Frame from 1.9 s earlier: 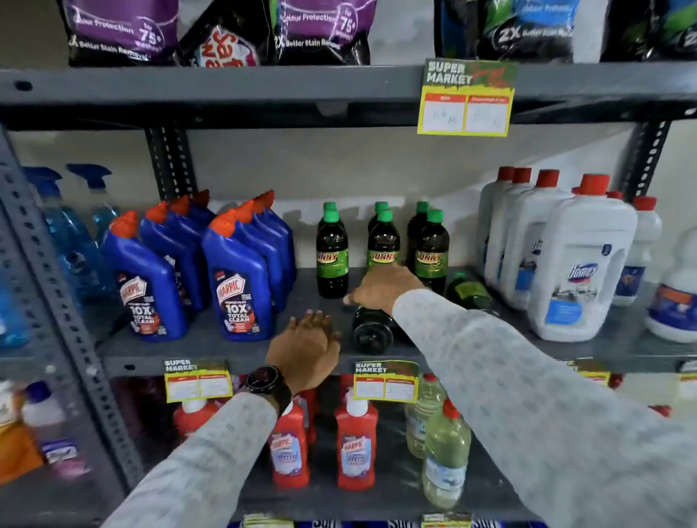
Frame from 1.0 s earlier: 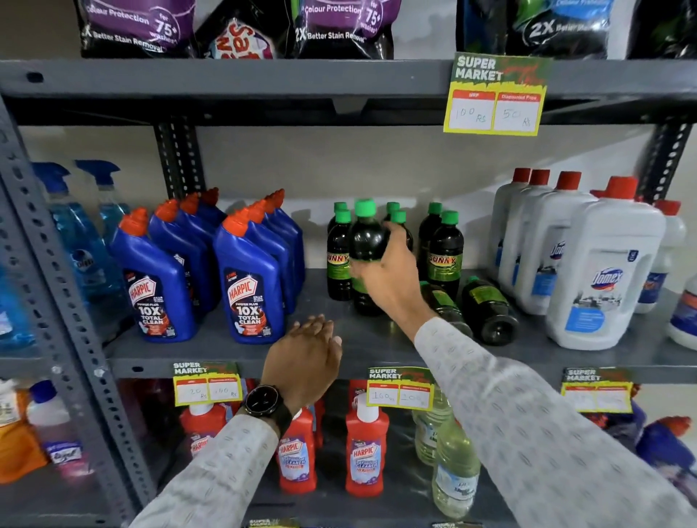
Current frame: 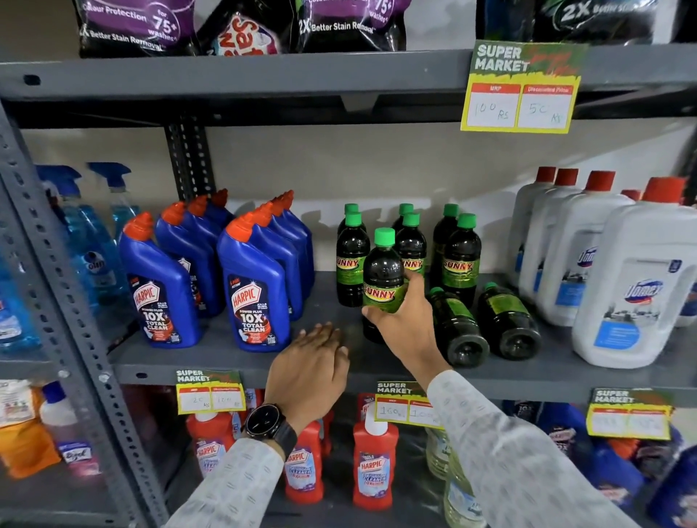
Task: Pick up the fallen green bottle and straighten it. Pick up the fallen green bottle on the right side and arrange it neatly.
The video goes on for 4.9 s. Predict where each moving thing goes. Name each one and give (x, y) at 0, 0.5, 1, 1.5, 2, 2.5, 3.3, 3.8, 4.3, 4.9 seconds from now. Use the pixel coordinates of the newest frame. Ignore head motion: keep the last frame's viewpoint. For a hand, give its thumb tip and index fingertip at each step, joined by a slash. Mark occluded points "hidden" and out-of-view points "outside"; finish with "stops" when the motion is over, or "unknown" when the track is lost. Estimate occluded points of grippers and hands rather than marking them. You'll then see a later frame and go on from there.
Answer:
dark Sunny bottle with green cap: (383, 285) (380, 286) (368, 287) stops
dark Sunny bottle with green cap: (456, 326) (456, 326) (456, 326) (450, 328) (460, 245) (439, 287) (435, 288) (429, 289) stops
right hand: (363, 311)/(395, 275) (359, 311)/(390, 277) (354, 305)/(379, 270) (421, 320)/(450, 309) (433, 235)/(467, 236) (408, 294)/(457, 277) (419, 311)/(436, 275) (410, 311)/(446, 281) (500, 285)/(504, 275) (479, 304)/(504, 310)

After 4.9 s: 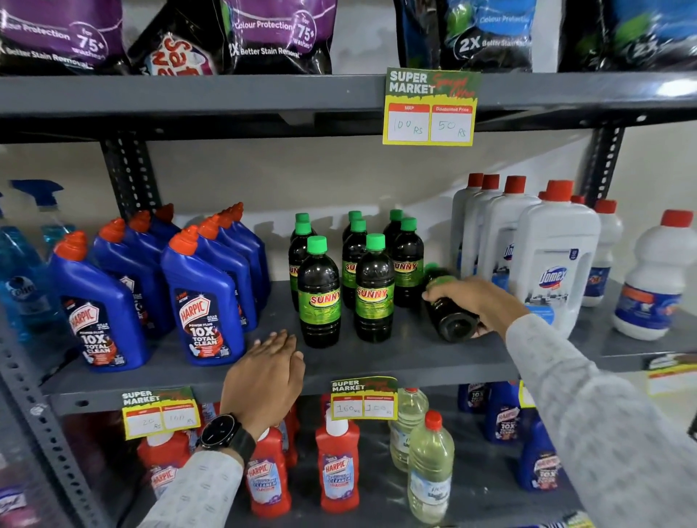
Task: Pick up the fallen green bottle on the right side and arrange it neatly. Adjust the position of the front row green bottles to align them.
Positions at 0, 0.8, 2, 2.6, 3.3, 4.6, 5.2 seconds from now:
dark Sunny bottle with green cap: (319, 293) (319, 293) (319, 293) (318, 292) (292, 301) (299, 303) (299, 303)
dark Sunny bottle with green cap: (375, 290) (375, 290) (375, 290) (374, 288) (361, 296) (362, 298) (368, 298)
dark Sunny bottle with green cap: (448, 304) (429, 285) (430, 285) (427, 284) (427, 284) (424, 285) (430, 295)
left hand: (296, 351)/(291, 333) (295, 352)/(291, 333) (295, 353)/(289, 335) (336, 333)/(306, 292) (306, 349)/(284, 301) (375, 342)/(338, 293) (381, 340)/(352, 297)
right hand: (421, 299)/(445, 304) (401, 301)/(443, 282) (408, 312)/(439, 277) (364, 320)/(393, 283) (345, 344)/(372, 296) (415, 325)/(440, 290) (429, 336)/(446, 294)

